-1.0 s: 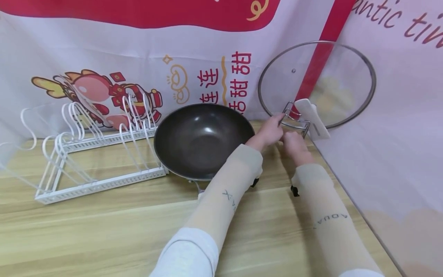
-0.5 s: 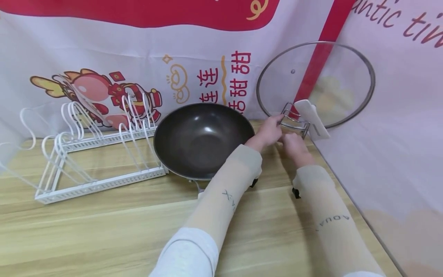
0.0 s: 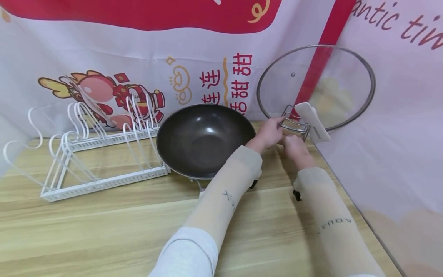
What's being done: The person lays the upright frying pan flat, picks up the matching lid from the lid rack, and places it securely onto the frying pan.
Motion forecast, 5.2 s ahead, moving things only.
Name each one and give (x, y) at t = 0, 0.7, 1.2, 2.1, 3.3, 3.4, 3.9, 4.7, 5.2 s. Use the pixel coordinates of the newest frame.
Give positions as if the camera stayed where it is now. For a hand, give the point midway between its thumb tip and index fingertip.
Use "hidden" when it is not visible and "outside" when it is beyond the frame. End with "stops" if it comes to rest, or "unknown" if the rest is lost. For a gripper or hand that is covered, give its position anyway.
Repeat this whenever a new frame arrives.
glass pan lid with white handle: (316, 88) (315, 91) (315, 93) (316, 96) (316, 100) (315, 100) (316, 103) (316, 107) (317, 108)
small chrome wire lid rack: (293, 132) (292, 134) (292, 135) (289, 139) (287, 143) (287, 143) (286, 147) (284, 151) (284, 153)
left hand: (280, 122) (280, 122) (281, 122) (278, 125) (276, 130) (275, 130) (274, 133) (272, 136) (272, 137)
right hand: (278, 145) (274, 147) (273, 149) (271, 151) (268, 155) (269, 155) (268, 158) (266, 163) (269, 166)

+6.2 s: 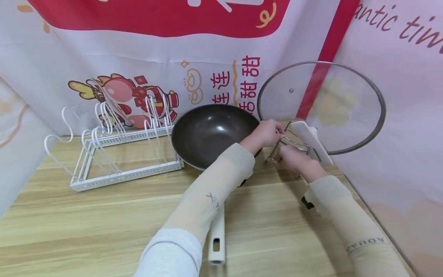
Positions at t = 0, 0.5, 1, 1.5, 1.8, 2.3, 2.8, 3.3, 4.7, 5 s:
right hand: (276, 163) (275, 164) (278, 161) (277, 164) (276, 165) (273, 167) (272, 168) (273, 167) (287, 149) (298, 144)

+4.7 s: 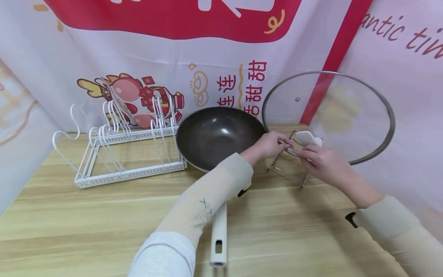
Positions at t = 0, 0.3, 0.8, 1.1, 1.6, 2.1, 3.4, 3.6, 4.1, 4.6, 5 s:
right hand: (292, 153) (303, 149) (313, 144) (310, 143) (305, 143) stops

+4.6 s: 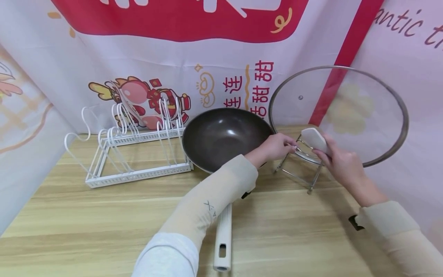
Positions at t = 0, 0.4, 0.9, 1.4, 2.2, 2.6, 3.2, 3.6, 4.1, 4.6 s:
glass pan lid with white handle: (338, 118) (339, 116) (341, 113) (344, 110) (348, 105) (352, 102) (361, 93) (366, 92) (369, 86) (367, 78)
right hand: (315, 145) (316, 143) (317, 141) (319, 140) (323, 137) (325, 135) (332, 130) (336, 130) (338, 127) (335, 122)

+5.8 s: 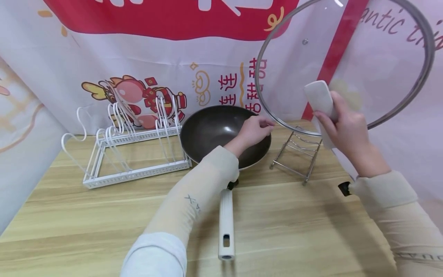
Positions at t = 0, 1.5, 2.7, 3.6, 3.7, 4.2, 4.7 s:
glass pan lid with white handle: (344, 64) (321, 61) (293, 65) (275, 70) (273, 71) (264, 73) (256, 75)
left hand: (271, 127) (238, 98) (220, 103) (210, 111) (208, 112) (204, 117) (199, 120)
right hand: (317, 105) (302, 100) (283, 99) (269, 103) (268, 103) (262, 102) (256, 100)

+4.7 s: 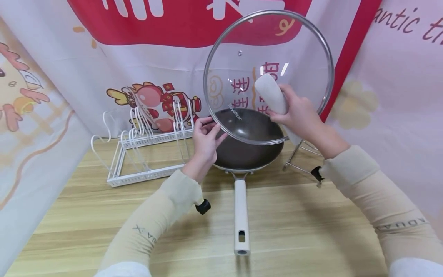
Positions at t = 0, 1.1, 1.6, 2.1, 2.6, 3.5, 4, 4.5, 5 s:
glass pan lid with white handle: (269, 78) (257, 90) (252, 91) (251, 94) (250, 101) (249, 104) (245, 107) (244, 108) (245, 111)
left hand: (214, 121) (211, 131) (208, 132) (209, 134) (209, 138) (208, 140) stops
right hand: (268, 101) (260, 100) (256, 99) (256, 99) (255, 103) (253, 102) stops

